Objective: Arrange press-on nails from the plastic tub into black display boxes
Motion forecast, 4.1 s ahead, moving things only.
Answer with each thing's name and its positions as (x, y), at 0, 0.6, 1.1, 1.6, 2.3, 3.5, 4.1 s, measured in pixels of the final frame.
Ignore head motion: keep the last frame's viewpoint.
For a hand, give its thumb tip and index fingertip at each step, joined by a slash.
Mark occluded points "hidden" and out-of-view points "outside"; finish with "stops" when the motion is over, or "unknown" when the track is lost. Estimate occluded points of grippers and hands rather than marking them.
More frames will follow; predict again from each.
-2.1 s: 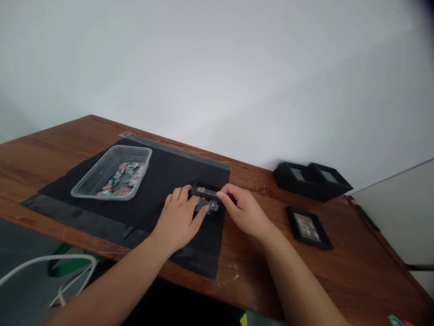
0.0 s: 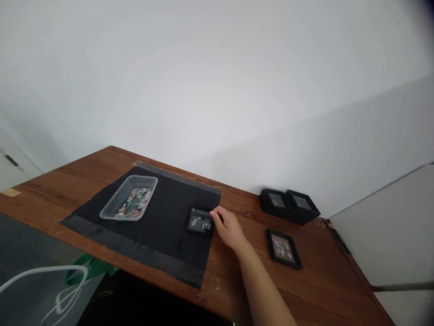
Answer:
right hand: (212, 212)/(214, 221) (215, 210)/(215, 219) (218, 209)/(216, 218) (216, 209)/(214, 218) (212, 202)/(212, 214) (222, 192)/(218, 205) (216, 187)/(213, 200)

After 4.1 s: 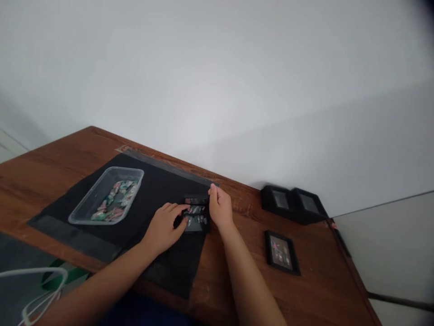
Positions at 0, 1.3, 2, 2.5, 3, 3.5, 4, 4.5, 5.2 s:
black display box filled with nails: (196, 216) (189, 216) (190, 219) (191, 231) (289, 252) (280, 253) stops
empty black display box: (280, 199) (280, 199) (280, 199) (280, 199) (280, 199) (280, 199) (275, 193) (279, 198) (184, 235)
left hand: (186, 217)/(190, 208) (190, 225)/(183, 199) (189, 235)/(184, 202) (192, 253)/(186, 208) (189, 245)/(194, 223) (128, 193)/(128, 181) (129, 198)/(131, 187) (124, 196)/(133, 187) (137, 199)/(141, 196)
right hand: (212, 185)/(208, 198) (194, 235)/(202, 222) (197, 247)/(202, 195) (199, 254)/(199, 211) (295, 274)/(289, 235) (281, 268)/(281, 230) (262, 204)/(273, 184) (285, 208)/(279, 185) (181, 253)/(172, 248)

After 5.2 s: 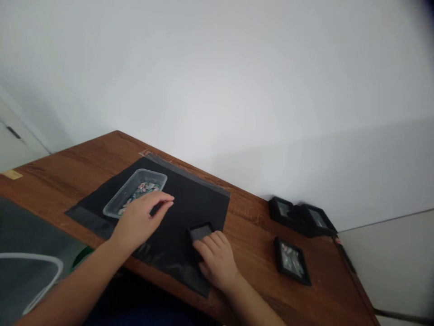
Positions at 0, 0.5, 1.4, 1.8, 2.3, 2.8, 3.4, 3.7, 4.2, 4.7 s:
empty black display box: (201, 237) (197, 243) (208, 235) (215, 240) (219, 232) (206, 240) (210, 234) (215, 230) (211, 230) (208, 231)
left hand: (168, 199)/(170, 196) (181, 227)/(188, 221) (221, 252)/(212, 215) (212, 250)/(210, 210) (209, 255)/(204, 210) (209, 262)/(208, 219) (206, 257)/(207, 212) (201, 242)/(207, 223) (189, 235)/(195, 225) (182, 230)/(184, 227)
right hand: (200, 253)/(191, 248) (205, 270)/(204, 218) (221, 232)/(216, 214) (227, 241)/(210, 215) (217, 270)/(214, 215) (209, 273)/(207, 218) (221, 258)/(216, 213) (228, 229)/(217, 218) (222, 218)/(221, 217) (219, 218)/(218, 216)

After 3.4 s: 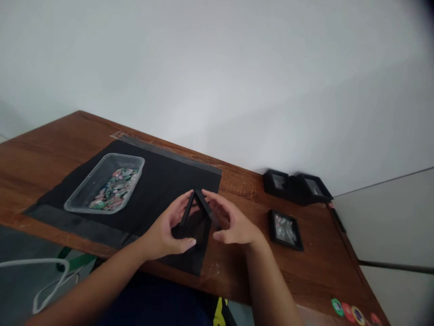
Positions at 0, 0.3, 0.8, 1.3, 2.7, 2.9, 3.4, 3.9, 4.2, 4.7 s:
empty black display box: (197, 216) (205, 210) (201, 210) (199, 212) (200, 214) stops
left hand: (194, 240)/(194, 193) (190, 224)/(196, 204) (178, 218)/(185, 207) (170, 214)/(173, 210) (192, 209)/(193, 210) (191, 207)/(190, 207) (193, 205)/(189, 209) (191, 207)/(191, 207) stops
right hand: (211, 239)/(203, 193) (219, 208)/(206, 198) (213, 197)/(212, 196) (209, 198)/(208, 195) (205, 203)/(204, 201) stops

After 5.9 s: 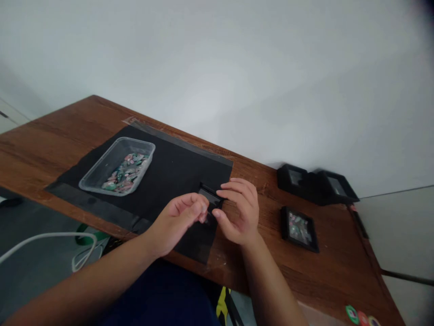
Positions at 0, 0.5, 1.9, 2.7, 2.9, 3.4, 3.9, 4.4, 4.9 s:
small blue-grey press-on nail: (196, 200) (202, 205) (196, 208) (200, 219) (200, 218) (199, 216) (195, 220) stops
left hand: (203, 202)/(199, 216) (200, 202)/(201, 208) (184, 192)/(185, 196) (199, 222)/(203, 215) (199, 216)/(203, 213) (198, 212)/(201, 212) (195, 215)/(198, 218) (196, 219)/(199, 220) (194, 221)/(194, 225)
right hand: (215, 208)/(217, 195) (202, 209)/(201, 204) (199, 212)/(197, 211) (208, 223)/(202, 223) (205, 223)/(202, 222) (196, 223)/(203, 217) (193, 224)/(196, 223) (191, 226)/(194, 214) (190, 226)/(192, 216)

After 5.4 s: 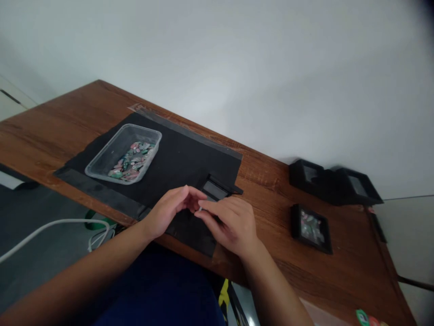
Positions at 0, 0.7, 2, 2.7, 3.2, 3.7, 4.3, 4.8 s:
small blue-grey press-on nail: (200, 208) (212, 198) (216, 191) (221, 192) stops
small press-on nail: hidden hidden hidden hidden (139, 152) (211, 199) (215, 188) (214, 189)
left hand: (190, 186)/(206, 200) (196, 210)/(203, 197) unknown
right hand: (198, 211)/(199, 205) (218, 198)/(219, 195) (220, 192)/(217, 190) (225, 195)/(223, 191) (223, 193)/(220, 193) (226, 195)/(223, 192) (222, 196)/(224, 195) (228, 195)/(223, 195)

